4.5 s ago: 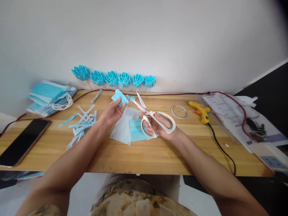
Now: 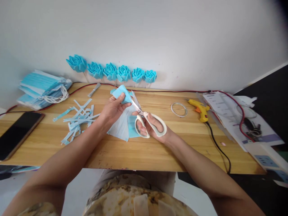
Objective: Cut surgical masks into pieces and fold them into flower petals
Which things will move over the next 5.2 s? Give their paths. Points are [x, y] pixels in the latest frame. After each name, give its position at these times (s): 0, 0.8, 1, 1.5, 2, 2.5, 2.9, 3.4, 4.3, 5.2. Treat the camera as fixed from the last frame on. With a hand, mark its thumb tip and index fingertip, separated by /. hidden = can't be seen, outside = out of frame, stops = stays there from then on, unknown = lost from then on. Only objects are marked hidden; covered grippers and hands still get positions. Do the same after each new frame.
white-handled scissors: [144, 116] [146, 113] [146, 114] [145, 114] [144, 115] [145, 114] [145, 113] [144, 114] [162, 106] [167, 105]
folded blue mask fabric: [122, 94] [130, 101] [130, 100] [129, 100] [127, 99] [131, 104] [131, 103] [130, 103] [131, 104] [144, 108]
left hand: [127, 92]/[125, 94] [134, 99]/[134, 99] [134, 99]/[133, 99] [134, 99]/[133, 98] [130, 95]/[131, 97] [135, 102]/[135, 103] [135, 100]/[135, 103] [134, 100]/[134, 104] [135, 101]/[132, 103] [142, 109]/[138, 113]
right hand: [147, 113]/[134, 116] [150, 110]/[137, 108] [149, 111]/[137, 110] [145, 112]/[137, 106] [145, 114]/[135, 106] [147, 113]/[136, 103] [147, 112]/[137, 103] [145, 113]/[136, 105] [162, 108]/[161, 95] [150, 103]/[150, 105]

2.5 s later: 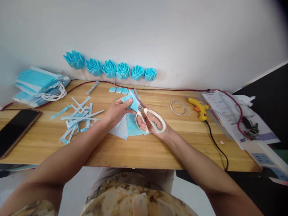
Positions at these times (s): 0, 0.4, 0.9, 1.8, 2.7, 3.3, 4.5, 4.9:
white-handled scissors: [144, 112] [145, 111] [144, 112] [162, 104] [167, 105] [170, 105] stops
folded blue mask fabric: [130, 101] [130, 101] [129, 101] [130, 102] [144, 106] [145, 113] stops
left hand: [135, 100]/[135, 101] [134, 98]/[135, 101] [133, 98]/[133, 101] [134, 98]/[132, 101] [142, 107]/[137, 111] [144, 112]/[138, 116] [145, 108]/[139, 113] [141, 105]/[143, 114]
right hand: [146, 111]/[135, 101] [146, 110]/[137, 101] [145, 111]/[136, 103] [161, 107]/[161, 94] [150, 101]/[149, 103] [149, 112]/[151, 116] [165, 103]/[160, 103] [142, 119]/[139, 117]

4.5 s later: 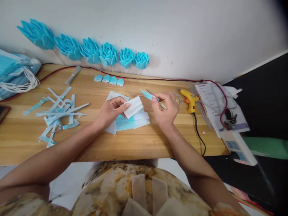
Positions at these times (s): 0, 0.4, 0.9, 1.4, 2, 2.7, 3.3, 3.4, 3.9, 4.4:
folded blue mask fabric: [133, 107] [134, 107] [136, 111] [139, 108] [136, 108] [136, 108] [136, 109] [136, 111] [169, 92] [161, 91]
left hand: [133, 104]/[127, 108] [129, 101]/[132, 108] [134, 109]/[133, 110] [131, 103]/[132, 107] [129, 101]/[130, 106] [131, 103]/[130, 108] [134, 106]/[129, 109] [134, 107]/[130, 110] [131, 114]/[126, 115] [123, 119]/[121, 121]
right hand: [155, 97]/[151, 97] [131, 114]/[128, 111] [142, 103]/[142, 102] [147, 99]/[146, 101] [144, 104]/[145, 105] [145, 102]/[145, 104] [143, 103]/[144, 102] [141, 107]/[141, 97] [177, 85]/[169, 88] [167, 85]/[162, 89]

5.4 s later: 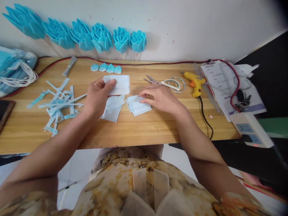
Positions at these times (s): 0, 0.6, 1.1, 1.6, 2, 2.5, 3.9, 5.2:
folded blue mask fabric: [117, 85] [119, 90] [128, 98] [131, 99] [132, 101] [130, 102] [116, 89] [120, 91]
small blue-and-white mask rectangle: [141, 107] [138, 112] [130, 103] [132, 103] [132, 102] [130, 103] hidden hidden
left hand: [117, 80]/[117, 83] [119, 86]/[121, 89] [134, 100]/[135, 104] unknown
right hand: [140, 100]/[140, 99] [143, 109]/[144, 110] [135, 97]/[133, 99] [137, 96]/[134, 99] [136, 97]/[134, 100] [135, 97]/[133, 101] [143, 96]/[144, 96] [142, 98]/[142, 103]

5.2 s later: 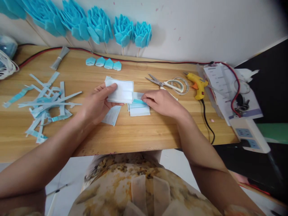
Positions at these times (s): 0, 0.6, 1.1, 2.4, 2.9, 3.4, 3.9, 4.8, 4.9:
folded blue mask fabric: [120, 91] [133, 109] [128, 107] [134, 101] [134, 102] [133, 103] [113, 85] [125, 92] [129, 94]
small blue-and-white mask rectangle: [139, 103] [141, 85] [131, 101] [135, 104] [134, 103] [133, 104] hidden hidden hidden
small blue-and-white mask rectangle: hidden hidden hidden hidden hidden hidden [138, 100] [139, 113] [133, 113]
left hand: [118, 84]/[120, 87] [136, 103]/[136, 107] [131, 97]/[135, 99] [130, 92]/[137, 96] [133, 98]/[138, 97] [133, 97]/[135, 99] [113, 80]/[112, 80] [125, 88]/[128, 89] [131, 94]/[133, 95]
right hand: [144, 99]/[143, 105] [152, 85]/[148, 89] [133, 111]/[131, 114] [141, 95]/[139, 97] [142, 94]/[140, 97] [139, 98]/[135, 87] [145, 94]/[144, 94] [142, 103]/[141, 103] [136, 101]/[135, 102]

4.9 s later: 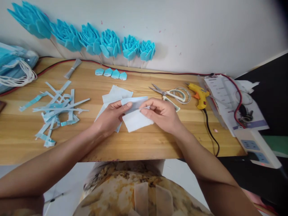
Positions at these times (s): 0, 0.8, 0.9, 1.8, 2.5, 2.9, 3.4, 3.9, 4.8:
folded blue mask fabric: [135, 103] [137, 107] [137, 109] [122, 94] [122, 95] [129, 99] [133, 104] [125, 97] [125, 98]
small blue-and-white mask rectangle: [137, 121] [139, 111] [137, 111] hidden hidden hidden hidden hidden hidden
small blue-and-white mask rectangle: [143, 120] [143, 120] [143, 120] [143, 120] [145, 111] [145, 115] [141, 119] [142, 114] [142, 116]
left hand: [136, 103]/[138, 104] [134, 101]/[142, 103] [136, 103]/[140, 105] [118, 90]/[122, 91] [118, 91]/[123, 92] [126, 94]/[130, 96] [132, 100]/[134, 105] [123, 92]/[125, 94] [123, 93]/[125, 94]
right hand: [141, 110]/[139, 111] [142, 105]/[140, 105] [141, 105]/[139, 103] [149, 110]/[150, 112] [151, 107]/[153, 108] [151, 112]/[147, 111] [143, 112]/[143, 110] [145, 107]/[142, 110] [145, 109]/[145, 112]

